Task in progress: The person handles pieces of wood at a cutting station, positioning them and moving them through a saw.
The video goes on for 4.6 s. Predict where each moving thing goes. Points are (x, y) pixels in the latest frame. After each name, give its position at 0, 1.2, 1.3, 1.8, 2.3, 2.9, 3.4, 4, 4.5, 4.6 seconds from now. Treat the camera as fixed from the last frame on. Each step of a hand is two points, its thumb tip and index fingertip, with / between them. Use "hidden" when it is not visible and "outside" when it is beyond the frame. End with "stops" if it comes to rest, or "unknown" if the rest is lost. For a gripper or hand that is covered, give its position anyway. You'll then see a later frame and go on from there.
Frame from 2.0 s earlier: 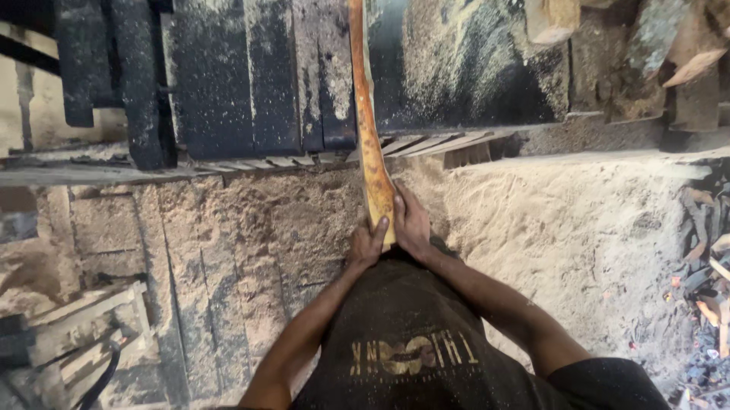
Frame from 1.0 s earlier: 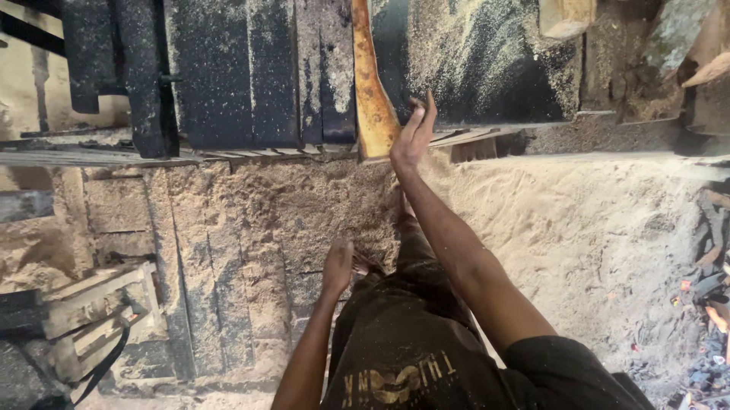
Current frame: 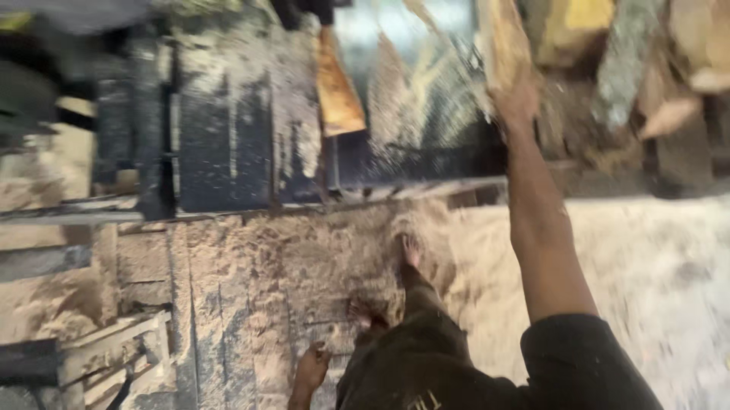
tan knotted wood piece: (505, 46) (320, 239) (314, 228) (300, 164) (308, 150) (305, 141) (309, 121) (302, 107) (329, 85) (329, 85)
left hand: (337, 340)/(326, 333) (340, 298)/(336, 281) (332, 285)/(330, 273) (316, 228)/(322, 225) (320, 215)/(318, 218) (323, 240)/(316, 226) (328, 217)/(322, 204) (321, 193)/(321, 184) (331, 331)/(329, 332) (338, 311)/(335, 312)
right hand: (485, 86)/(527, 54) (320, 277)/(356, 238) (311, 267)/(349, 228) (307, 200)/(338, 171) (313, 190)/(344, 163) (353, 204)/(353, 193) (359, 179)/(364, 165) (366, 173)/(377, 157) (543, 215)/(548, 212) (564, 170)/(568, 166)

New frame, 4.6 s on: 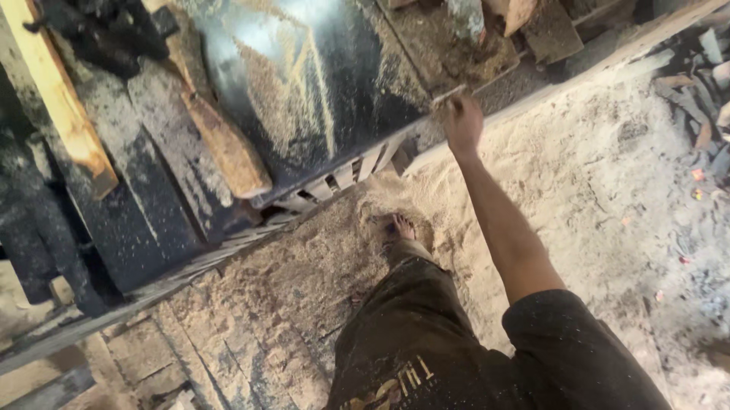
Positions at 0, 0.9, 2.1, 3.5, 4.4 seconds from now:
yellow flared wood piece: hidden outside (320, 137) (263, 213) (249, 164)
left hand: (308, 311)/(310, 313) (326, 277)/(323, 287) (343, 221)/(329, 223) (276, 273)/(286, 264) (254, 226)/(262, 226)
right hand: (448, 106)/(452, 101) (349, 65)/(361, 14) (353, 200)/(359, 181) (276, 253)/(286, 232) (254, 202)/(267, 183)

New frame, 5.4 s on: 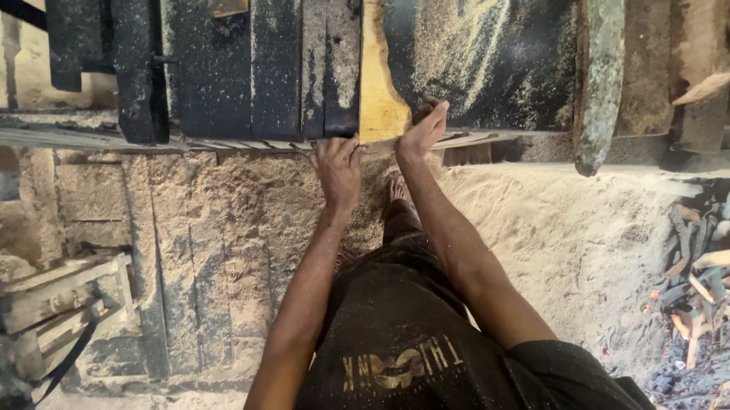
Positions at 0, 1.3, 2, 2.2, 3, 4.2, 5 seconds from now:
yellow flared wood piece: (376, 68) (337, 19) (337, 19) (337, 19) hidden hidden hidden
grey bark-covered wood slab: (601, 80) (625, 25) (492, 121) (477, 141) (382, 165) (340, 151) (340, 103)
left hand: (361, 149)/(356, 142) (358, 213)/(347, 228) (439, 198)/(422, 181) (426, 229)/(408, 206) (377, 258)/(360, 230) (358, 242)/(336, 223) (354, 180)/(338, 172)
right hand: (445, 104)/(425, 99) (567, 130)/(616, 108) (446, 203)/(463, 181) (427, 188)/(461, 175) (363, 221)/(389, 189) (330, 205)/(361, 170) (324, 135)/(369, 116)

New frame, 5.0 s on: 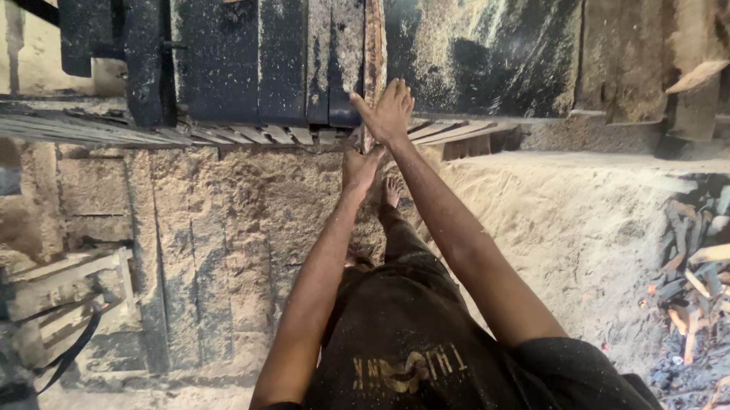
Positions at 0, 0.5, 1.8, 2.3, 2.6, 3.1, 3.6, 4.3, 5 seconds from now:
grey bark-covered wood slab: (374, 63) (378, 38) (385, 2) outside outside outside outside outside hidden
broad curved wood slab: hidden hidden hidden hidden hidden hidden (611, 75) (492, 126) (482, 133)
brown wood piece with pointed pinkish end: (696, 51) (696, 51) (696, 51) (696, 51) (696, 51) (696, 51) (696, 51) (688, 23) (642, 37)
left hand: (385, 145)/(367, 138) (375, 140)/(366, 133) (380, 85)/(371, 71) (381, 249)/(376, 269) (413, 243)/(407, 261) (445, 246)/(431, 248) (536, 158)/(528, 164) (499, 239)/(459, 231) (489, 231)/(450, 227)
right hand: (354, 99)/(398, 81) (362, 112)/(393, 90) (407, 177)/(410, 162) (540, 242)/(548, 239) (659, 73)/(699, 65) outside (552, 172)/(597, 145) (632, 47)/(679, 3) (565, 146)/(583, 111)

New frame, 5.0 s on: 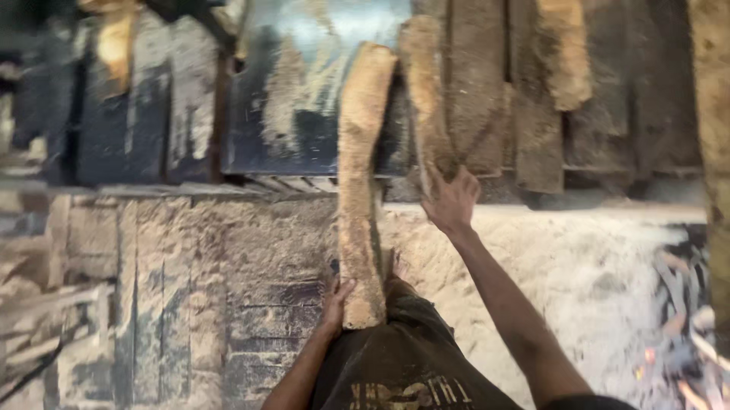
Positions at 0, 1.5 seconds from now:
broad curved wood slab: (358, 188) (321, 164)
brown wood piece with pointed pinkish end: (427, 102) (418, 127)
left hand: (355, 280)/(338, 275) (294, 240)/(290, 234)
right hand: (425, 198)/(436, 165) (309, 235)/(332, 221)

